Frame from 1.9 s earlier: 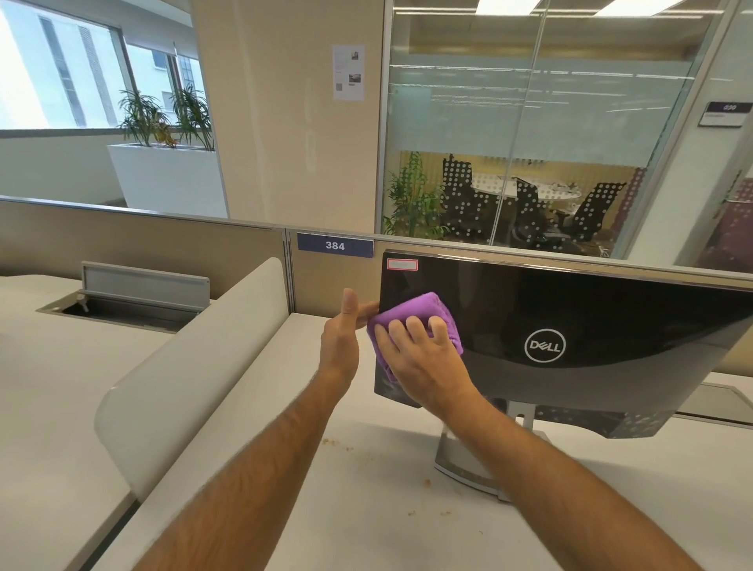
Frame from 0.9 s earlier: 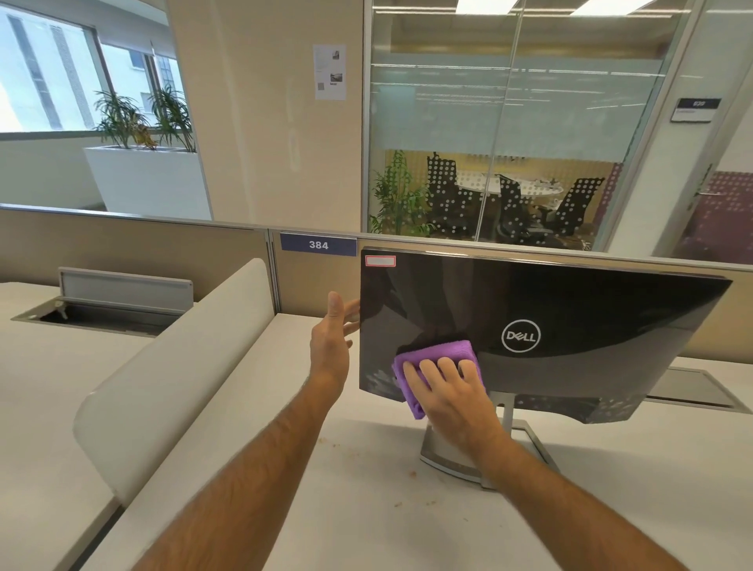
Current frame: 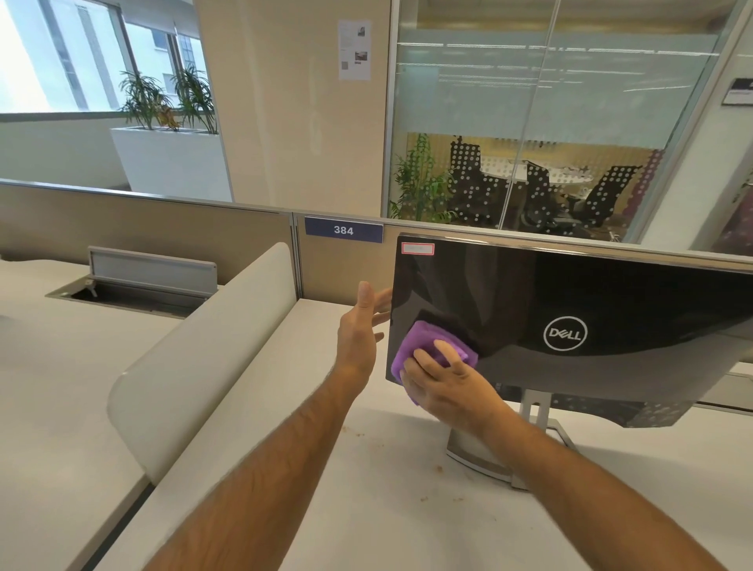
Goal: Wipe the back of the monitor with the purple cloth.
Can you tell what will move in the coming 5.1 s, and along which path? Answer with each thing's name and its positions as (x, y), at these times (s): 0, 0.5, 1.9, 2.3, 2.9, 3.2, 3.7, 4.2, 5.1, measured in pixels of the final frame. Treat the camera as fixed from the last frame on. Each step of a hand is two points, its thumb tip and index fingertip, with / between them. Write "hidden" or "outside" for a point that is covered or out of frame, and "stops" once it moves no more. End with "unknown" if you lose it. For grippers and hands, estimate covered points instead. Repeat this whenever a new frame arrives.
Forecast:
purple cloth: (432, 351) (417, 362) (674, 422) (670, 432) (672, 430) (640, 445) (658, 429) (696, 424) (608, 446)
left hand: (370, 285)/(399, 287) (368, 285)/(399, 286) (407, 293)/(397, 293) (398, 289)/(392, 290) (398, 293)/(391, 290) (400, 293)/(392, 289) (399, 295)/(393, 290) (405, 294)/(393, 289) (623, 477)/(594, 448)
right hand: (459, 399)/(424, 372) (432, 405)/(406, 382) (669, 426)/(695, 409) (668, 439)/(693, 427) (671, 432)/(693, 421) (655, 438)/(672, 430) (644, 437)/(674, 423) (680, 435)/(711, 422) (612, 462)/(631, 437)

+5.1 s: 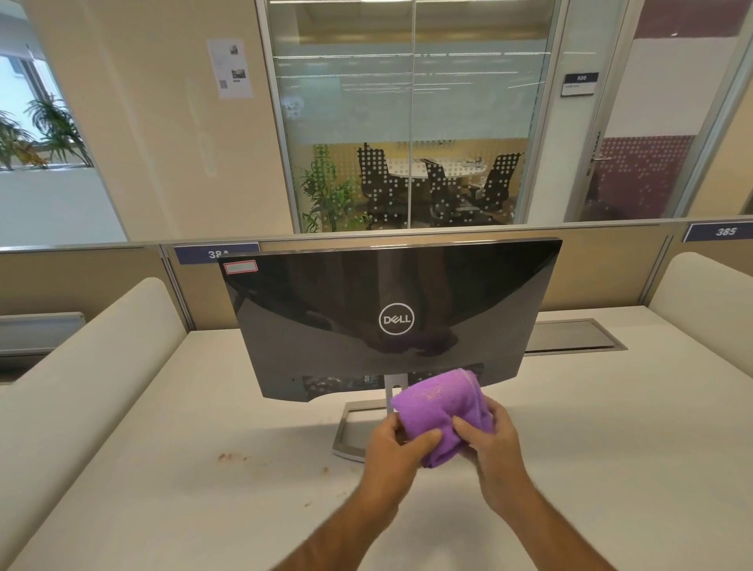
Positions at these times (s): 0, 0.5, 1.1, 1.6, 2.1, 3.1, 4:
purple cloth: (442, 410) (445, 419) (523, 356) (514, 360) (533, 239) (178, 280) (491, 389)
left hand: (445, 435)/(429, 415) (428, 395)/(437, 414) (224, 341)/(224, 340) (233, 339)/(234, 335) (235, 336)/(235, 333) (242, 356)/(247, 337) (240, 341)/(241, 335)
right hand: (449, 423)/(466, 396) (440, 428)/(453, 405) (505, 367)/(530, 361) (505, 359)/(526, 353) (532, 266)/(547, 232) (199, 290)/(181, 265) (528, 443)/(487, 403)

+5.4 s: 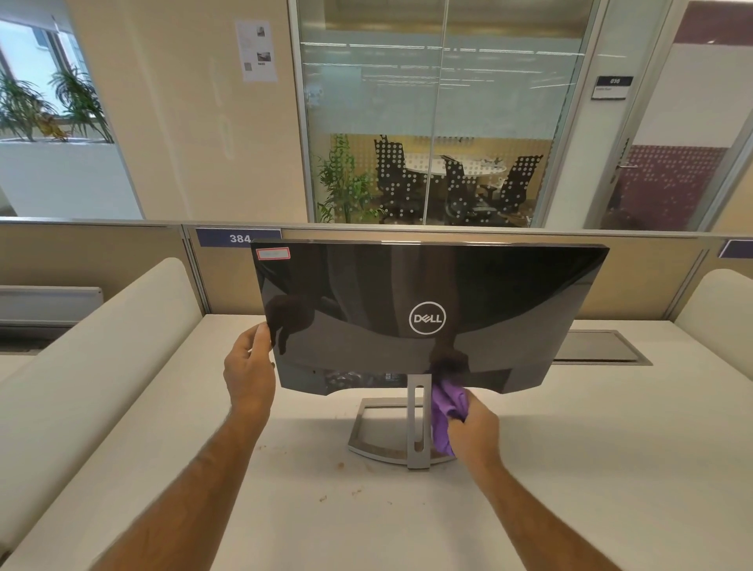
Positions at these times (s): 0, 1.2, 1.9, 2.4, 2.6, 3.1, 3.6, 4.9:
purple cloth: (448, 409) (463, 400) (420, 441) (402, 443) (388, 410) (328, 416) (325, 411) (303, 454)
right hand: (452, 410)/(465, 392) (455, 410)/(466, 395) (422, 508)/(410, 460) (400, 436)/(409, 426) (389, 400)/(407, 394) (337, 403)/(349, 389) (323, 404)/(334, 385) (307, 474)/(306, 442)

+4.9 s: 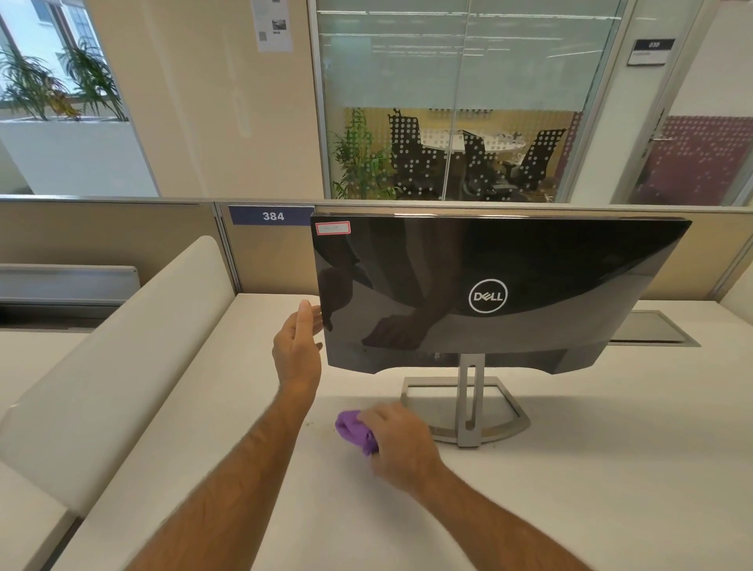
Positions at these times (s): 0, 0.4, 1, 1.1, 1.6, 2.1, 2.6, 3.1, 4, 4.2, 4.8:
purple cloth: (356, 431) (385, 392) (414, 424) (420, 426) (459, 473) (529, 429) (510, 438) (456, 449) (419, 428) (418, 446) (469, 508)
right hand: (362, 451)/(359, 419) (407, 416)/(388, 390) (418, 478)/(405, 439) (417, 481)/(409, 444) (479, 474)/(457, 466) (531, 447)/(521, 404) (505, 462)/(486, 419) (470, 492)/(446, 451) (415, 450)/(408, 423) (427, 467)/(413, 433) (493, 489)/(496, 470)

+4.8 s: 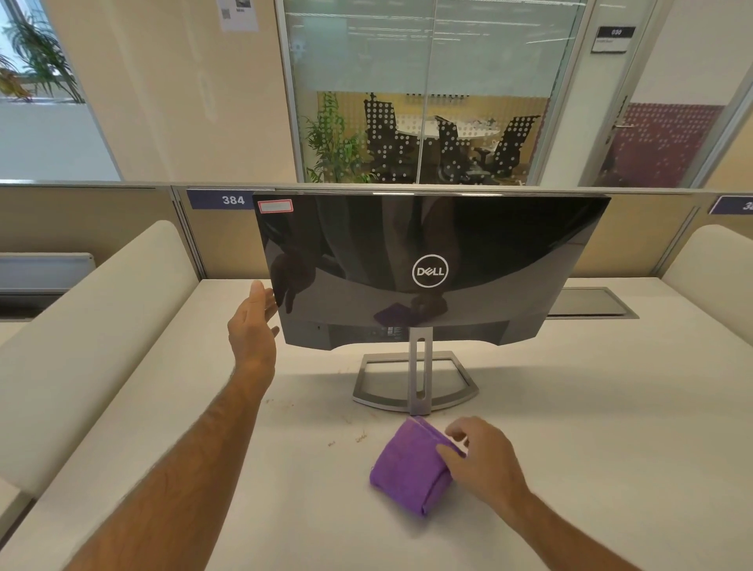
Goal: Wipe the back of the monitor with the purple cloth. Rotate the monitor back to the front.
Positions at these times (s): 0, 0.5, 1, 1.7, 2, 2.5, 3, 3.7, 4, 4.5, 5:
purple cloth: (414, 467) (420, 469) (433, 464) (409, 453) (411, 456) (420, 457) (429, 467) (431, 346) (422, 378) (424, 464) (443, 476)
left hand: (255, 285)/(268, 288) (256, 285)/(268, 288) (257, 286)/(269, 290) (257, 288)/(267, 290) (257, 289)/(268, 290) (256, 288)/(267, 290) (257, 287)/(267, 290) (257, 287)/(269, 289) (257, 286)/(270, 289) (256, 285)/(271, 287) (263, 264)/(244, 264)
right hand: (436, 449)/(440, 432) (452, 447)/(464, 457) (425, 398)/(428, 400) (395, 415)/(419, 385) (399, 414)/(414, 389) (410, 411)/(415, 408) (439, 413)/(443, 421) (434, 380)/(438, 338) (433, 425)/(416, 377) (423, 460)/(410, 433) (437, 424)/(436, 393)

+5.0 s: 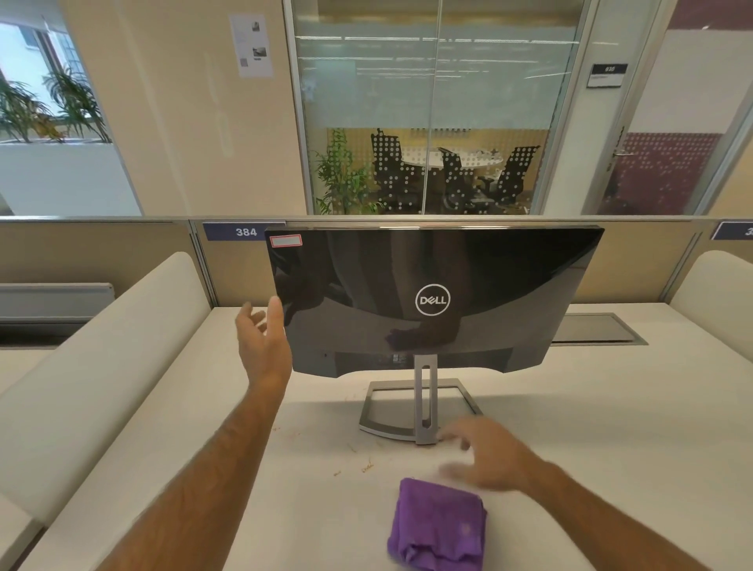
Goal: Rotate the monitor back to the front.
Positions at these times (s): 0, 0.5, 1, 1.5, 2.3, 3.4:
black Dell monitor: (432, 301) (430, 302) (434, 301) (399, 332) (411, 339) (424, 305)
left hand: (273, 294)/(255, 294) (340, 222)/(327, 215) (359, 234)/(341, 236) (408, 269)/(381, 269) (395, 240)/(444, 227) (398, 232)/(401, 220)
right hand: (442, 453)/(441, 421) (527, 227)/(526, 219) (518, 214)/(521, 216) (432, 211)/(446, 235) (390, 273)/(421, 266) (492, 240)/(459, 222)

